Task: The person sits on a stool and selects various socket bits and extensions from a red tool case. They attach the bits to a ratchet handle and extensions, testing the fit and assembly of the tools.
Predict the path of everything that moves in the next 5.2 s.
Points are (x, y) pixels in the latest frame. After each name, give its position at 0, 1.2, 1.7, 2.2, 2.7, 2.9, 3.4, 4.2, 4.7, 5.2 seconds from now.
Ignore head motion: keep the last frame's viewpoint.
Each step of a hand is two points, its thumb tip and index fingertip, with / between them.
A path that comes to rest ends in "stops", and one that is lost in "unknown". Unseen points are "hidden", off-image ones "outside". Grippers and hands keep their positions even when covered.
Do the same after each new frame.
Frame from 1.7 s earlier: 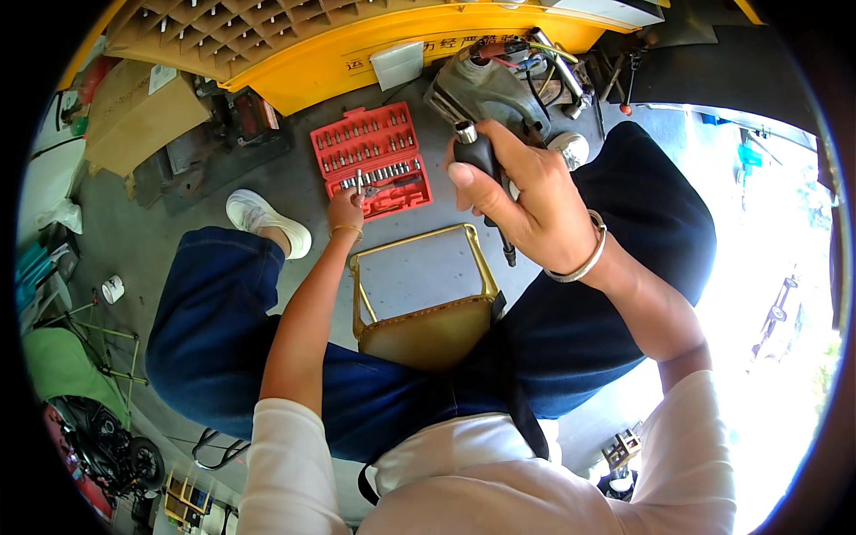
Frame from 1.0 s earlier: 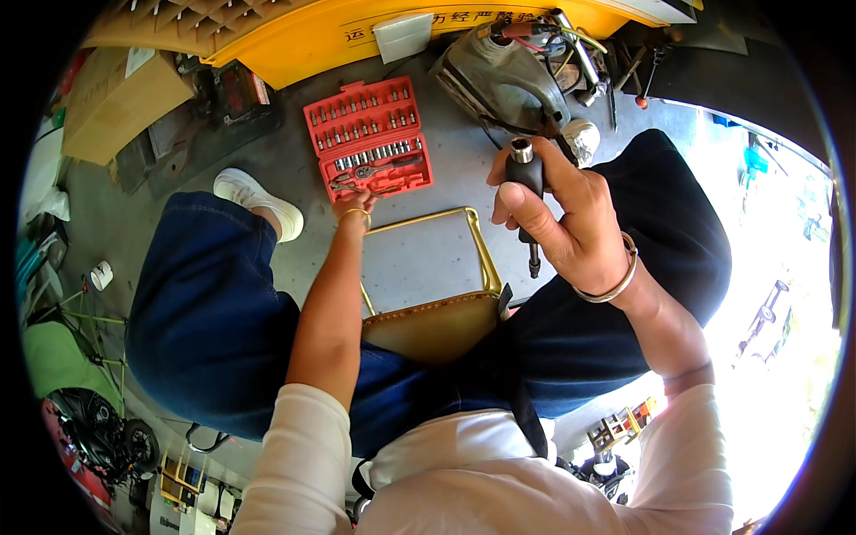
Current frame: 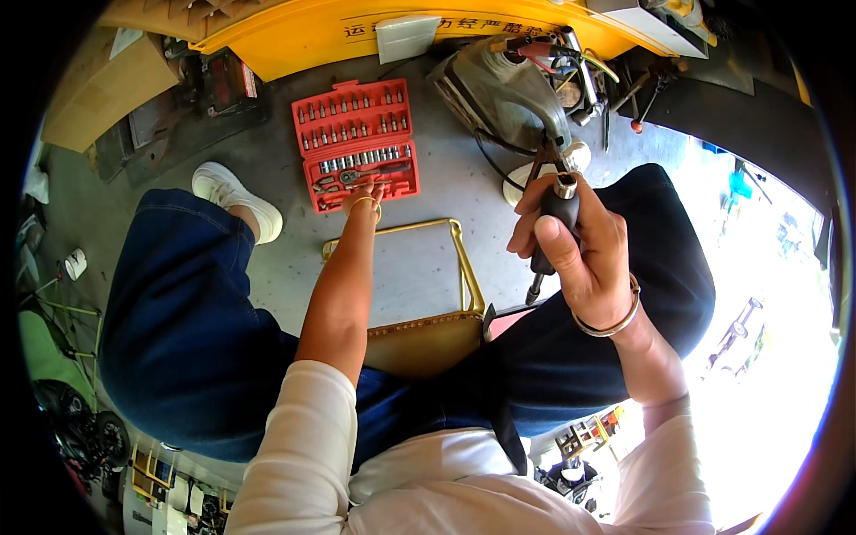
black-handled socket driver: (555, 225) (554, 225) (550, 221) (558, 222) (543, 231) (534, 229) (518, 226) (513, 222) (515, 250) (539, 242)
chrome square-drive adapter: hidden hidden hidden hidden hidden hidden (325, 206) (318, 192) (344, 172) (450, 252)
hex bit socket: (534, 292) (533, 292) (529, 285) (531, 285) (531, 309) (525, 313) (504, 306) (501, 302) (528, 339) (535, 348)
left hand: (371, 180)/(370, 185) (356, 182)/(344, 185) (366, 185)/(348, 186) (366, 183)/(347, 185) (307, 203)/(306, 200) (302, 217)/(307, 206) (321, 210)/(323, 200) (321, 206)/(321, 201) (350, 184)/(345, 179) (446, 289)/(432, 242)
right hand: (533, 224)/(533, 210) (531, 229)/(533, 212) (526, 225)/(528, 209) (536, 226)/(538, 212) (511, 247)/(523, 198) (500, 249)/(514, 198) (488, 237)/(498, 194) (483, 235)/(496, 195) (485, 271)/(510, 225) (516, 271)/(525, 197)

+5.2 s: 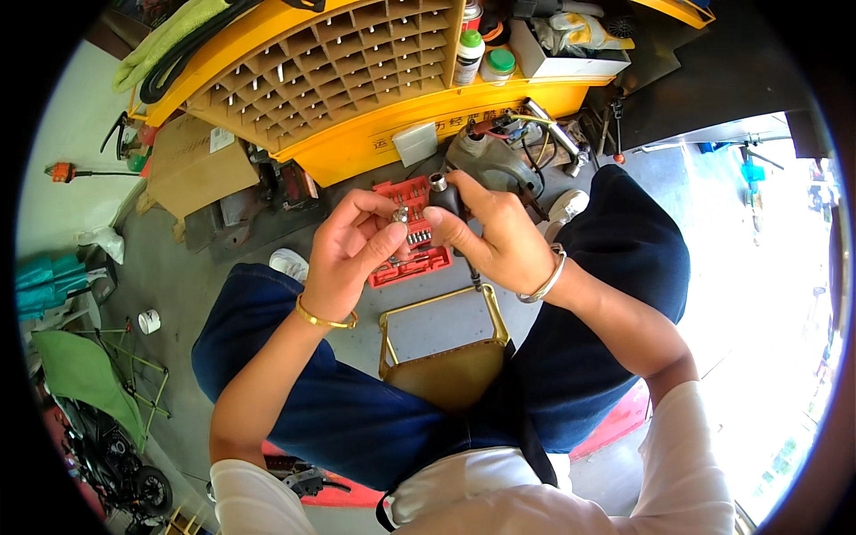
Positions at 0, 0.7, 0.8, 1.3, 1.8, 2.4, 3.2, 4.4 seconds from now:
black-handled socket driver: (449, 210) (460, 202) (459, 200) (457, 203) (465, 196) (509, 149) (454, 193) (439, 207)
chrome square-drive adapter: (400, 215) (411, 212) (409, 212) (400, 211) (374, 182) (377, 186) (374, 198) (385, 182)
hex bit socket: (476, 281) (457, 266) (455, 262) (456, 257) (456, 245) (478, 262) hidden hidden
left hand: (399, 230)/(394, 215) (385, 220)/(427, 214) (384, 220)/(425, 211) (373, 217)/(421, 211) (342, 186)/(391, 190) (356, 195)/(393, 188) (390, 222)/(369, 180) (393, 203)/(386, 166)
right hand: (432, 219)/(442, 194) (433, 219)/(437, 188) (431, 217)/(436, 186) (428, 224)/(436, 186) (437, 207)/(444, 175) (542, 93)/(493, 103) (425, 220)/(441, 172) (430, 219)/(428, 176)

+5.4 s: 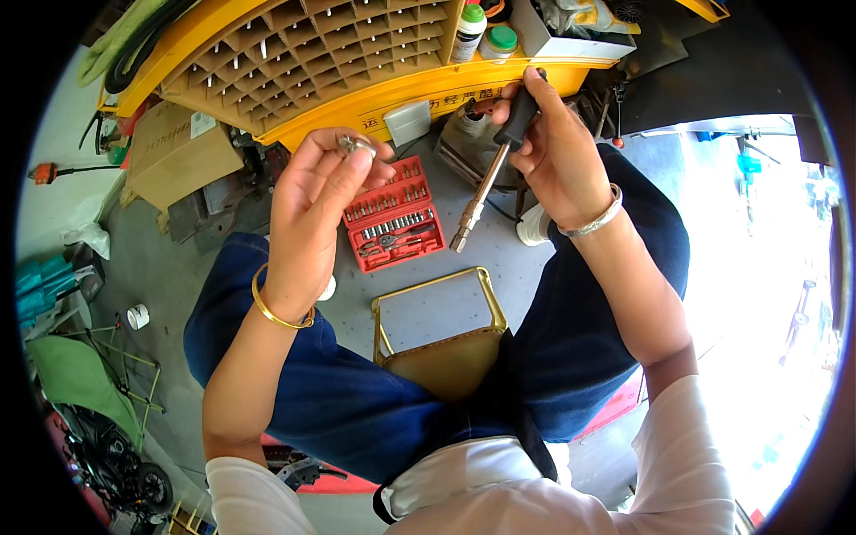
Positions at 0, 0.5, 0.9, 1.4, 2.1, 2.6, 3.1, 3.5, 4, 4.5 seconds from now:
black-handled socket driver: (511, 131) (511, 134) (502, 132) (509, 124) (509, 155) (468, 209) (502, 216) (518, 207) (503, 190) (501, 188)
chrome square-drive adapter: (353, 146) (392, 176) hidden hidden (364, 212) (358, 211) (371, 193) (388, 183) (367, 175) (336, 178)
hex bit socket: (465, 227) (464, 228) (448, 228) (443, 199) (400, 233) (410, 235) (415, 220) (431, 215) (416, 194) (408, 201)
left hand: (362, 161)/(373, 144) (392, 180)/(415, 174) (429, 206)/(456, 233) (435, 200)/(437, 244) (403, 245)/(386, 236) (409, 243)/(388, 211) (426, 229)/(408, 196) (437, 217)/(424, 186) (415, 199)/(395, 181) (421, 204)/(390, 181)
right hand: (539, 74)/(513, 98) (535, 77)/(512, 101) (531, 73)/(508, 100) (565, 62)/(531, 84) (513, 88)/(498, 121) (422, 273)/(421, 202) (430, 246)/(446, 210) (440, 243)/(459, 195) (438, 208)/(445, 181) (446, 195)/(433, 194)

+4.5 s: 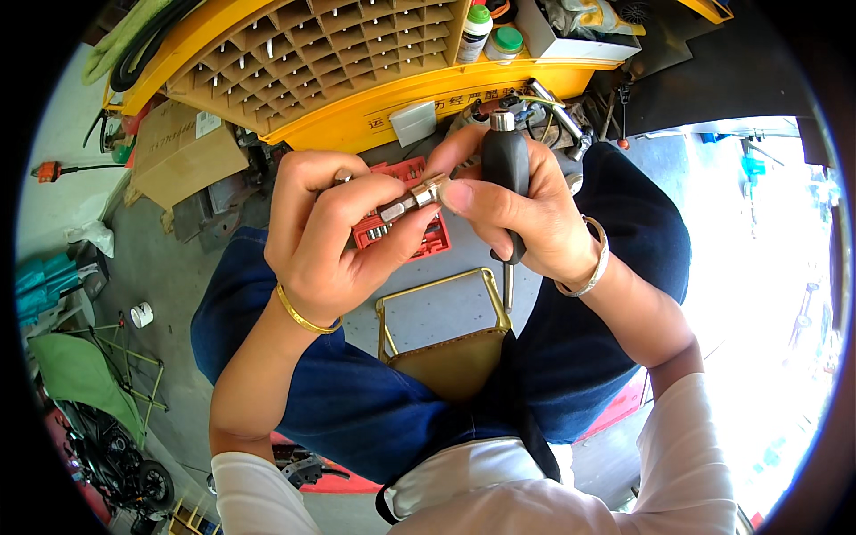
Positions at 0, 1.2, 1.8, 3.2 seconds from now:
black-handled socket driver: (506, 187) (488, 182) (442, 181) (429, 199)
chrome square-drive adapter: (342, 177) (344, 163) (274, 195) hidden
hex bit socket: (413, 199) (408, 171) (390, 168) hidden
left hand: (427, 203)/(396, 179) (388, 168)/(379, 166) (309, 187)/(307, 194) (276, 290)/(273, 285)
right hand: (451, 194)/(438, 193) (430, 176)/(429, 183) (392, 186)/(399, 183) (413, 203)/(432, 196)

